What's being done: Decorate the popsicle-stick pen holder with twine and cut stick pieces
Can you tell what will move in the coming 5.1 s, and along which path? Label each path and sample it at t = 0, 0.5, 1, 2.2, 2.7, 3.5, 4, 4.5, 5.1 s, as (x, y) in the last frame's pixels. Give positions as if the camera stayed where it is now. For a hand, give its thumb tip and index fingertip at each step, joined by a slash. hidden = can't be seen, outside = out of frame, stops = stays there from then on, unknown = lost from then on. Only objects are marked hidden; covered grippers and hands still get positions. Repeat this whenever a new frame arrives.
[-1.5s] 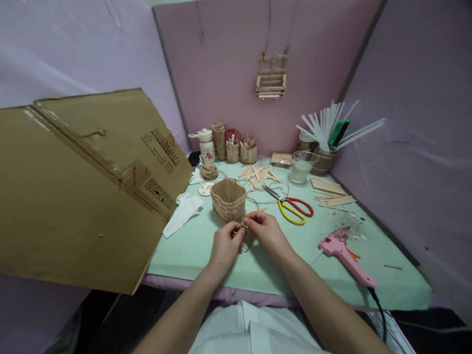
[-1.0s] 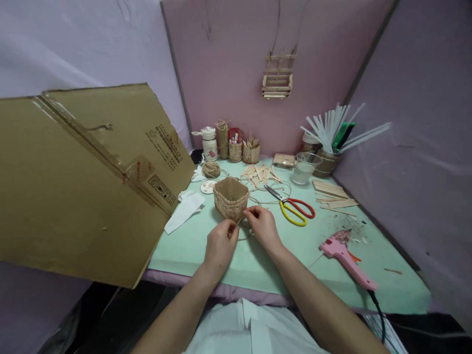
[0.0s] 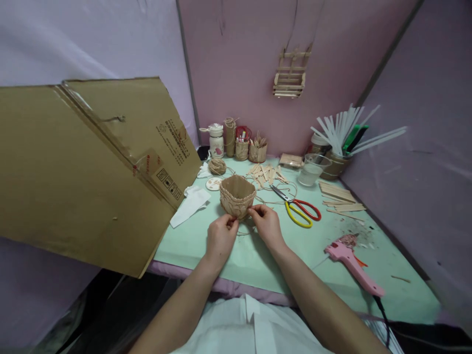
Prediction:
popsicle-stick pen holder: (237, 197) (237, 197) (237, 197) (237, 197) (238, 194) (254, 204) (229, 192) (230, 194) (243, 204)
pink hot glue gun: (351, 265) (351, 265) (351, 265) (351, 265) (351, 265) (351, 265) (351, 265) (348, 252) (298, 236)
length of jute twine: (243, 225) (244, 225) (244, 225) (244, 230) (248, 231) (254, 227) (258, 224) stops
left hand: (236, 221)/(237, 222) (237, 220)/(237, 223) (238, 220)/(238, 224) (242, 219)/(215, 184) (249, 212)/(217, 178) (256, 210)/(229, 187) (234, 198)/(204, 185) (234, 199)/(206, 186) (245, 211)/(216, 189)
right hand: (248, 207)/(249, 207) (249, 206)/(249, 207) (248, 205)/(249, 207) (248, 206)/(249, 204) (251, 205)/(251, 208) (265, 208)/(276, 196) (320, 234)/(324, 229) (336, 257)/(356, 267) (297, 248)/(285, 233)

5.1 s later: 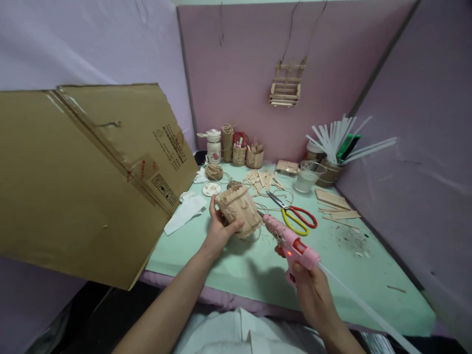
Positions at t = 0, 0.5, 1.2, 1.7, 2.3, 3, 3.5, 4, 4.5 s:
popsicle-stick pen holder: (239, 211) (239, 211) (239, 211) (239, 212) (239, 211) (235, 206) (222, 199) (215, 200) (218, 200)
pink hot glue gun: (294, 248) (276, 246) (277, 244) (277, 245) (278, 244) (337, 233) (350, 262) stops
length of jute twine: (255, 236) (255, 236) (255, 236) (255, 236) (255, 236) (255, 236) (255, 236) (235, 221) (243, 211)
left hand: (241, 219)/(212, 195) (244, 223)/(215, 195) (245, 224)/(215, 195) (245, 224)/(215, 195) (245, 223)/(214, 195) (237, 216)/(209, 194) (223, 205)/(203, 193) (216, 204)/(197, 194) (220, 205)/(195, 195)
right hand: (293, 258)/(281, 242) (281, 259)/(270, 248) (280, 258)/(271, 244) (279, 257)/(269, 246) (279, 258)/(270, 249) (331, 244)/(325, 240) (308, 239)/(309, 226) (232, 225)/(230, 226) (247, 215)/(244, 212)

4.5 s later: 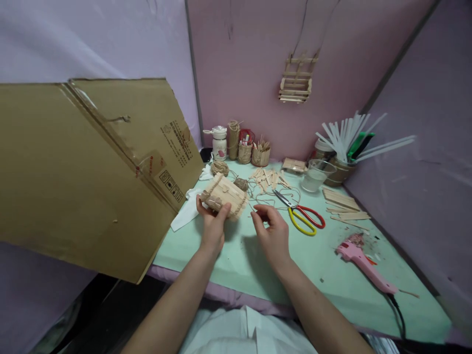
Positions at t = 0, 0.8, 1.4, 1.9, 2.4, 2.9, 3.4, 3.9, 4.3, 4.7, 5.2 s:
popsicle-stick pen holder: (225, 197) (233, 200) (233, 201) (234, 200) (234, 201) (237, 204) (236, 202) (238, 203) (239, 204) (238, 203) (223, 195)
length of jute twine: (251, 208) (248, 205) (248, 205) (248, 203) (249, 204) (257, 211) (258, 216) (254, 226) (260, 228) (263, 222) (256, 217)
left hand: (227, 202)/(202, 192) (243, 213)/(209, 193) (243, 214)/(209, 193) (245, 214)/(210, 193) (246, 215)/(210, 193) (244, 214)/(209, 193) (237, 209)/(209, 195) (239, 211)/(212, 194) (242, 213)/(214, 193) (239, 211)/(212, 192) (221, 202)/(207, 189)
right hand: (255, 213)/(252, 210) (252, 210)/(250, 210) (251, 209)/(248, 209) (251, 209)/(247, 208) (253, 210)/(248, 209) (265, 215)/(261, 209) (262, 223)/(265, 212) (256, 234)/(255, 232) (251, 229)/(252, 211) (274, 216)/(273, 203) (275, 212)/(269, 217)

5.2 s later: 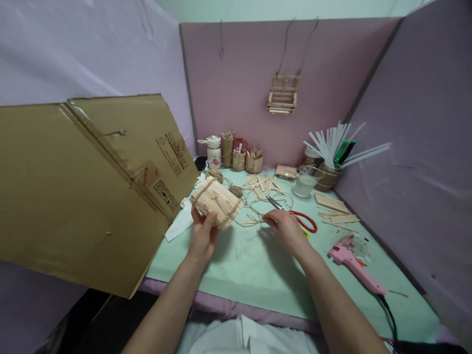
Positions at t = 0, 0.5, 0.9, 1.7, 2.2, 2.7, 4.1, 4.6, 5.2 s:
popsicle-stick pen holder: (217, 203) (197, 197) (209, 198) (229, 206) (235, 209) (235, 208) (235, 206) (237, 207) (246, 216)
pink hot glue gun: (354, 266) (354, 266) (354, 266) (354, 266) (354, 266) (354, 266) (354, 266) (347, 259) (334, 262)
length of jute twine: (249, 223) (238, 223) (236, 223) (245, 227) (245, 225) (246, 223) (249, 226) (254, 231) (259, 239)
left hand: (215, 210)/(201, 198) (193, 206)/(186, 191) (207, 207)/(192, 191) (232, 213)/(204, 195) (239, 219)/(210, 197) (237, 217)/(208, 199) (237, 214)/(212, 199) (239, 215)/(213, 197) (247, 225)/(218, 201)
right hand: (268, 218)/(262, 223) (254, 215)/(252, 218) (243, 223)/(251, 201) (249, 228)/(243, 225) (251, 225)/(243, 223) (252, 227)/(245, 226) (290, 231)/(293, 218) (346, 267)/(355, 261) unknown

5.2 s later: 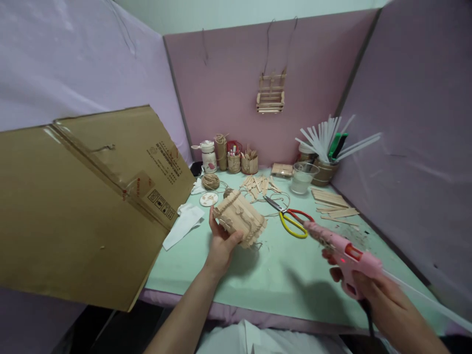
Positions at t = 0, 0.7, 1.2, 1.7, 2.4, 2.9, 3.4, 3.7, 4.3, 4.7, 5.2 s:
popsicle-stick pen holder: (240, 219) (243, 222) (243, 222) (243, 223) (243, 222) (243, 222) (239, 218) (237, 218) (245, 221) (252, 228) (253, 228)
pink hot glue gun: (333, 259) (306, 267) (305, 265) (306, 264) (306, 264) (306, 264) (295, 263) (313, 245) (334, 265) stops
length of jute twine: (254, 242) (258, 247) (258, 247) (258, 249) (259, 249) (258, 250) (259, 252) (258, 249) (262, 247) (269, 241) (269, 242)
left hand: (240, 229)/(213, 206) (245, 238)/(215, 205) (245, 238)/(215, 206) (244, 239)/(214, 206) (245, 240)/(214, 206) (245, 240)/(214, 205) (247, 237)/(209, 208) (241, 230)/(208, 209) (246, 228)/(219, 211) (255, 236)/(226, 212) (257, 236)/(228, 211)

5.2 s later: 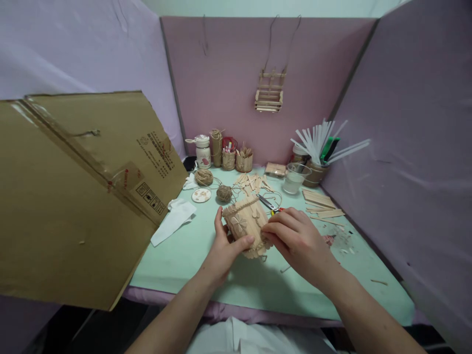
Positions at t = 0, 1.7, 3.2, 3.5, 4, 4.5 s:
popsicle-stick pen holder: (246, 226) (232, 212) (243, 222) stops
length of jute twine: (263, 240) (231, 232) (246, 240) (247, 238) (245, 236) (248, 241)
left hand: (250, 234)/(221, 208) (235, 218)/(209, 206) (246, 231)/(218, 209) (246, 231)/(220, 209) (245, 229)/(218, 207) (248, 236)/(223, 207)
right hand: (267, 233)/(263, 235) (222, 243)/(232, 232) (264, 246)/(257, 226) (265, 248)/(258, 230) (270, 249)/(265, 230) (259, 248)/(255, 229)

